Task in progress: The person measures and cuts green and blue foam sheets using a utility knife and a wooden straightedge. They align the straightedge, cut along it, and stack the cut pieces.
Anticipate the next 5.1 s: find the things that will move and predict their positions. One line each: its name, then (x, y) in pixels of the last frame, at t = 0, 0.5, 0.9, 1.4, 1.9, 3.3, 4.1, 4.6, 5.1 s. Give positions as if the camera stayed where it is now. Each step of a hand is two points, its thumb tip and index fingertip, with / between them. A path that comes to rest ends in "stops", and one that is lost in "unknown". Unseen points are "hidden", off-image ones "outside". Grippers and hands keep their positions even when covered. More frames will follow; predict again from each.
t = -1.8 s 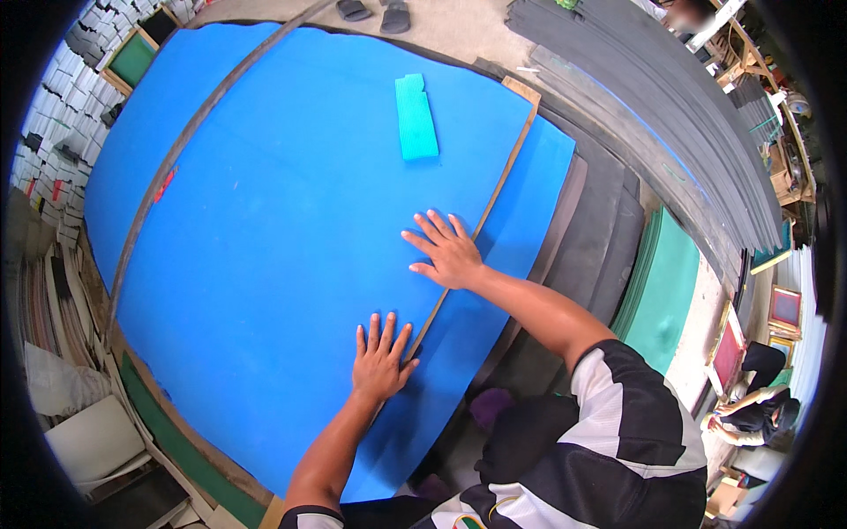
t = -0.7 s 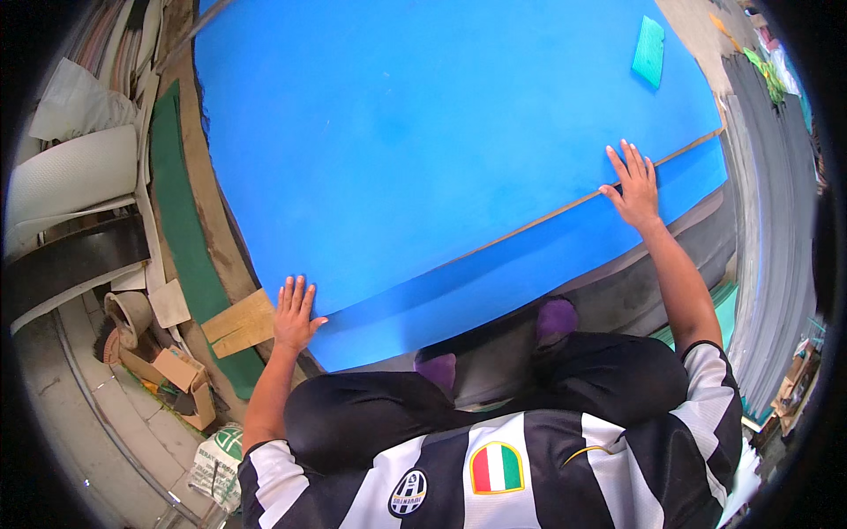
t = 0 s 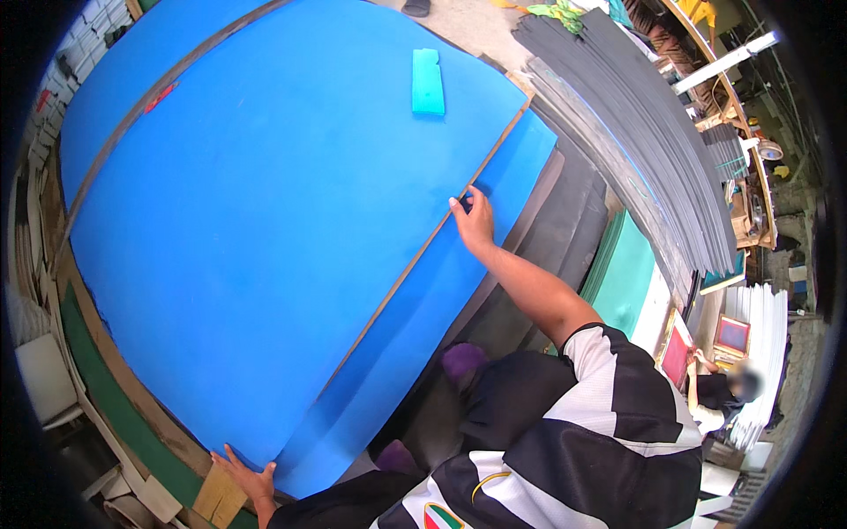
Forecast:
large blue foam sheet: (251, 185) (251, 174) (253, 171) (256, 182) (235, 246) (224, 136) (269, 134) stops
left hand: (277, 462)/(220, 445) (282, 460)/(230, 432) (279, 459)/(237, 430) (272, 468)/(212, 446) (277, 470)/(218, 446) (121, 404)/(129, 423) (290, 434)/(269, 393) (351, 364)/(347, 319) (370, 320)/(353, 280)
right hand: (453, 201)/(470, 187) (458, 192)/(462, 190) (452, 193)/(459, 196) (457, 192)/(462, 191) (474, 176)/(471, 179) (414, 95)/(424, 91) (442, 195)/(462, 162) (452, 177)/(452, 174) (465, 163)/(460, 173)

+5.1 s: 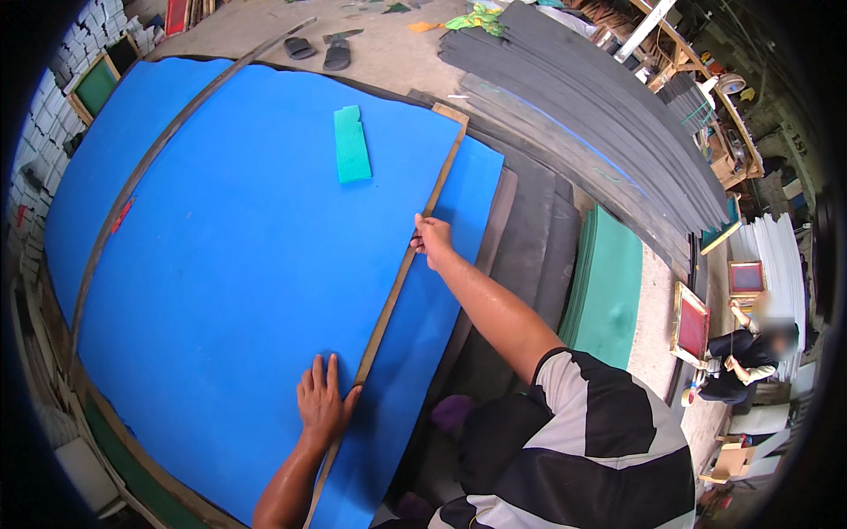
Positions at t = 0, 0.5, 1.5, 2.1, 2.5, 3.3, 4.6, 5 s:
large blue foam sheet: (225, 245) (229, 241) (224, 241) (226, 243) (227, 243) (215, 277) (230, 261) (228, 265)
wide wooden plank: (381, 324) (381, 324) (381, 324) (381, 324) (381, 324) (373, 354) stops
left hand: (358, 390)/(332, 359) (359, 377)/(338, 352) (342, 376)/(342, 350) (346, 390)/(335, 355) (346, 393)/(337, 358) (343, 421)/(322, 386) (330, 421)/(314, 389) (336, 423)/(316, 390)
right hand: (416, 213)/(413, 225) (431, 209)/(438, 213) (410, 238)/(414, 234) (407, 246)/(417, 240) (410, 244)/(417, 239) (390, 303)/(398, 306) (391, 331)/(387, 310) (385, 331)/(381, 311)

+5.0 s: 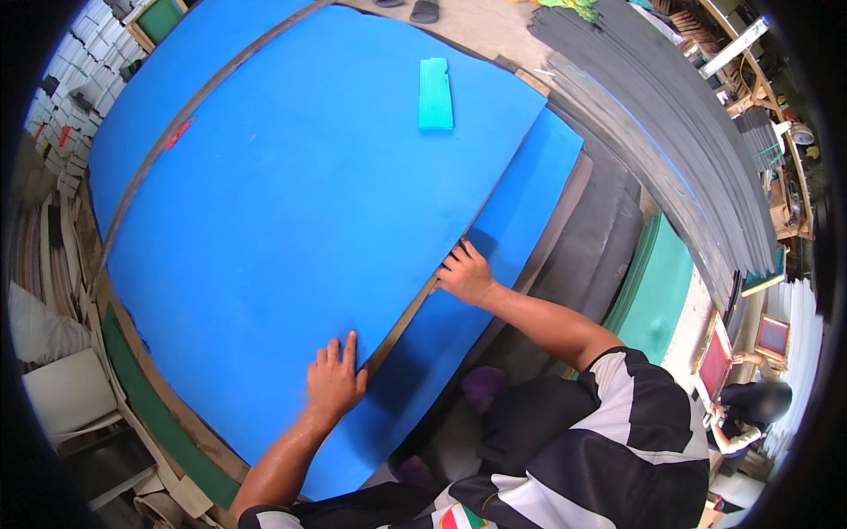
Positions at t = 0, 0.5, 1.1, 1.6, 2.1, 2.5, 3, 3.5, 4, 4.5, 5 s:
large blue foam sheet: (285, 192) (283, 192) (284, 192) (286, 207) (277, 253) (267, 242) (279, 217) (284, 206) (279, 210) (273, 221) (281, 193)
wide wooden plank: (410, 312) (408, 317) (411, 316) (250, 495) stops
left hand: (362, 371)/(349, 334) (374, 376)/(362, 332) (372, 374)/(360, 334) (331, 445)/(322, 416) (318, 460)/(276, 443) (319, 463)/(275, 444) (311, 462)/(274, 444) (310, 459)/(270, 442) (311, 460)/(271, 441) (313, 464)/(270, 441) (369, 382)/(348, 338)
right hand: (433, 287)/(434, 266) (433, 296)/(436, 281) (432, 290)/(430, 277) (471, 225)/(460, 210) (468, 249)/(450, 214) (444, 277)/(410, 244) (442, 280)/(410, 248) unknown

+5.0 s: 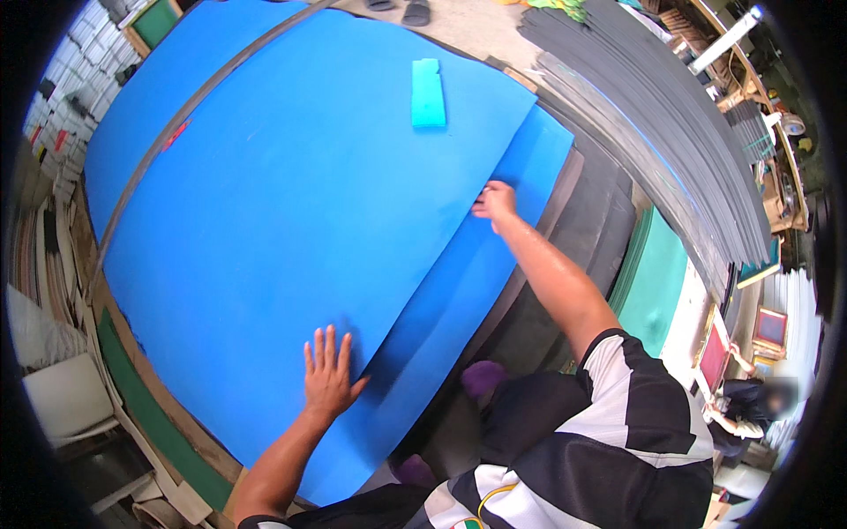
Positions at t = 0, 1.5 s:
large blue foam sheet: (278, 192) (311, 168)
wide wooden plank: (521, 81) (422, 269)
left hand: (367, 380)/(346, 336) (372, 300)/(371, 272)
right hand: (484, 181)/(485, 179) (424, 298)/(388, 266)

